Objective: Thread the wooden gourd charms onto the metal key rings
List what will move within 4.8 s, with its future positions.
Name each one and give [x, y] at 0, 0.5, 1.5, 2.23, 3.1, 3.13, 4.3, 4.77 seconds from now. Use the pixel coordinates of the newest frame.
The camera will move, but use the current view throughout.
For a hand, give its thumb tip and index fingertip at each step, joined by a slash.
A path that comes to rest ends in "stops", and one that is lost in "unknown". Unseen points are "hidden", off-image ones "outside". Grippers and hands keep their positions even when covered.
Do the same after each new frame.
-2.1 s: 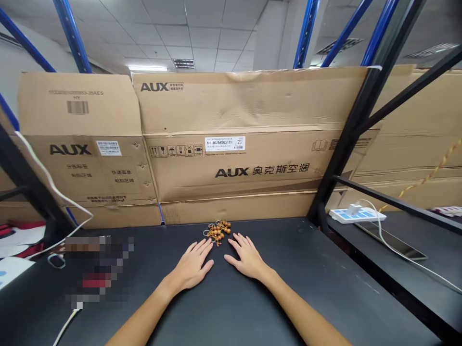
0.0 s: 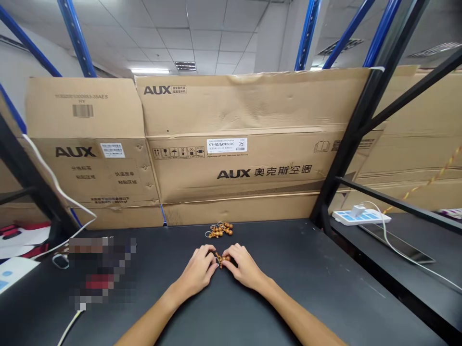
wooden gourd charm: [224, 259] [232, 248] hidden hidden hidden hidden hidden hidden
wooden gourd charm: [216, 234] [216, 234] [224, 253] [222, 260] [221, 261] [221, 261] [233, 243] hidden
wooden gourd charm: hidden hidden [216, 229] [216, 229] [216, 229] [216, 229] [216, 229] [224, 256]
metal key ring: [217, 259] [209, 254] [194, 244] stops
metal key ring: [208, 234] [211, 242] [219, 262] [220, 261] [220, 262] [220, 262] hidden [199, 249]
left hand: [215, 263]/[215, 266] [205, 249]/[211, 238] [217, 268]/[218, 272] [217, 265]/[220, 269] [219, 267]/[221, 267] [219, 266]/[221, 267] [218, 248]/[220, 241] [225, 273]/[232, 273]
right hand: [225, 259]/[225, 260] [238, 248]/[234, 245] [225, 262]/[220, 258] [226, 260]/[224, 261] [225, 261]/[224, 265] [225, 262]/[223, 265] [237, 246]/[233, 245] [228, 259]/[224, 255]

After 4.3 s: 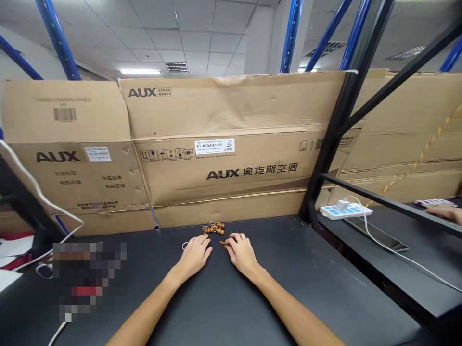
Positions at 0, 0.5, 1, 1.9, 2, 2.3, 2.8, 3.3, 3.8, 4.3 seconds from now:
wooden gourd charm: [209, 230] [215, 257] [215, 262] [214, 261] [213, 261] [214, 260] [214, 259] [217, 258] [218, 255] [228, 245]
left hand: [211, 249]/[212, 242] [216, 274]/[223, 273] [214, 269]/[212, 271] [213, 268]/[210, 272] [214, 268]/[209, 274] [212, 266]/[212, 272] [213, 266]/[211, 274] [211, 266]/[215, 271] [211, 267]/[214, 273] [199, 255]/[200, 257]
right hand: [229, 246]/[225, 245] [220, 259]/[216, 256] [219, 258]/[216, 257] [220, 258]/[217, 257] [219, 259]/[217, 258] [220, 258]/[218, 257] [220, 258]/[216, 257] [221, 256]/[218, 255] [223, 254]/[221, 253] [230, 246]/[227, 239]

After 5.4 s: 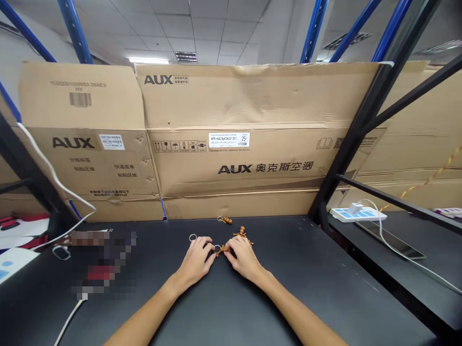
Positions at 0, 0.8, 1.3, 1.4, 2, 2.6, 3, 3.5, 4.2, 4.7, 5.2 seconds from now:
wooden gourd charm: [224, 249] [221, 251] [220, 251] [221, 250] [222, 250] [220, 253] [222, 250] [225, 246] [233, 239] [232, 239] hidden
wooden gourd charm: [227, 221] [227, 221] [227, 221] [227, 221] [227, 221] [227, 221] [227, 221] [227, 221] [227, 220] [221, 235] [226, 253]
metal key ring: [217, 249] [217, 252] [217, 252] [217, 252] [217, 252] [218, 251] [218, 250] [218, 249] [208, 246] [202, 243] [202, 243]
metal key ring: [220, 219] [220, 219] [220, 219] [220, 219] [220, 219] [220, 219] [220, 219] [220, 219] [221, 218] [219, 244] [221, 257]
left hand: [214, 254]/[216, 252] [220, 261]/[215, 264] [219, 259]/[216, 263] [217, 256]/[217, 261] [218, 257]/[218, 261] [220, 260]/[215, 266] [217, 257]/[218, 262] [216, 255]/[217, 260] [220, 231]/[223, 223] [218, 258]/[222, 249] [221, 261]/[222, 266]
right hand: [227, 251]/[227, 253] [227, 251]/[226, 252] [227, 251]/[225, 252] [227, 250]/[226, 251] [228, 250]/[226, 251] [226, 252]/[224, 253] [228, 249]/[226, 250] [231, 245]/[229, 247] [237, 241]/[234, 240] [238, 242]/[232, 238] [228, 253]/[225, 251]

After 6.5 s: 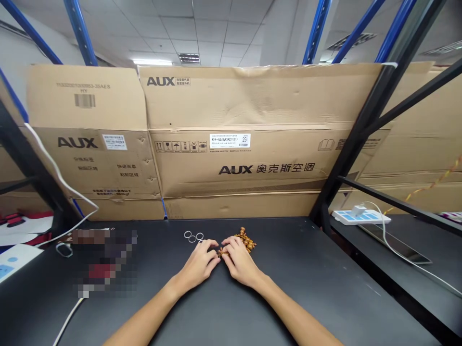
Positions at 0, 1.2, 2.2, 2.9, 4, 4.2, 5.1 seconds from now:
wooden gourd charm: [221, 253] [234, 246] hidden hidden hidden hidden [232, 242]
metal key ring: [218, 254] [203, 246] hidden [190, 241] [190, 241] [190, 241] [205, 247]
left hand: [219, 259]/[219, 263] [207, 247]/[208, 237] [196, 240]/[197, 236] [219, 263]/[219, 243] [219, 261]/[217, 244] [218, 259]/[216, 243] [218, 259]/[219, 246]
right hand: [226, 253]/[224, 256] [231, 247]/[232, 236] [241, 239]/[236, 232] [223, 258]/[220, 242] [228, 252]/[224, 242] [232, 248]/[227, 238] [240, 247]/[232, 242]

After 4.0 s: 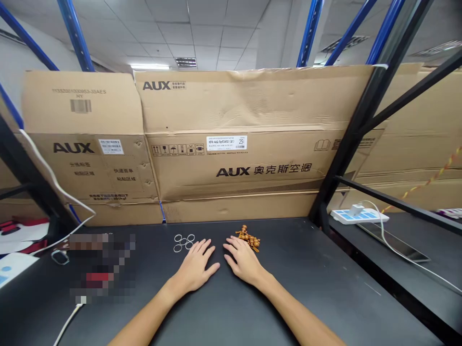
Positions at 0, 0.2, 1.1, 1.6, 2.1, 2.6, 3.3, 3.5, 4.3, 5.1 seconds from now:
wooden gourd charm: hidden hidden [232, 244] [228, 251] [227, 254] [226, 256] [225, 257] [225, 258] stops
metal key ring: [188, 245] [188, 245] [204, 250] [213, 253] [213, 255] [215, 256] [214, 254] [217, 259] stops
left hand: [218, 265]/[216, 247] [218, 263]/[215, 246] [217, 263]/[218, 249] [212, 255]/[215, 253] [215, 259]/[212, 260] [215, 258]/[212, 261] [213, 254]/[214, 260] [216, 257]/[218, 263] stops
right hand: [228, 255]/[223, 245] [231, 251]/[227, 241] [239, 249]/[231, 245] [230, 254]/[226, 250] [228, 255]/[226, 256] [228, 256]/[225, 257] [227, 258]/[225, 260] stops

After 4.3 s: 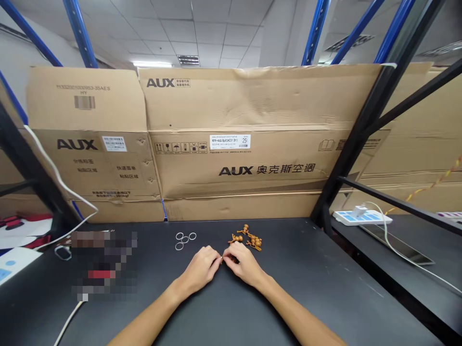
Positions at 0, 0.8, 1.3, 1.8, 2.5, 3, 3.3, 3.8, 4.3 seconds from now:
wooden gourd charm: [225, 258] [224, 259] [224, 260] [223, 259] [224, 258] [223, 258] [224, 258] [223, 256] [226, 232]
metal key ring: [220, 258] [221, 256] [220, 256] [220, 256] [221, 255] [220, 258] [220, 257] [218, 259] [218, 230]
left hand: [220, 258]/[221, 264] [219, 258]/[221, 264] [221, 256]/[221, 266] [222, 262]/[218, 269] [221, 261]/[221, 267] [221, 263]/[220, 268] [220, 260]/[221, 266] [219, 260]/[219, 260] [216, 259]/[218, 245]
right hand: [226, 256]/[225, 260] [225, 258]/[225, 261] [225, 257]/[223, 258] [225, 259]/[222, 258] [226, 256]/[225, 257] [226, 256]/[225, 257] [226, 256]/[225, 257] [226, 254]/[226, 253] [224, 259]/[223, 244]

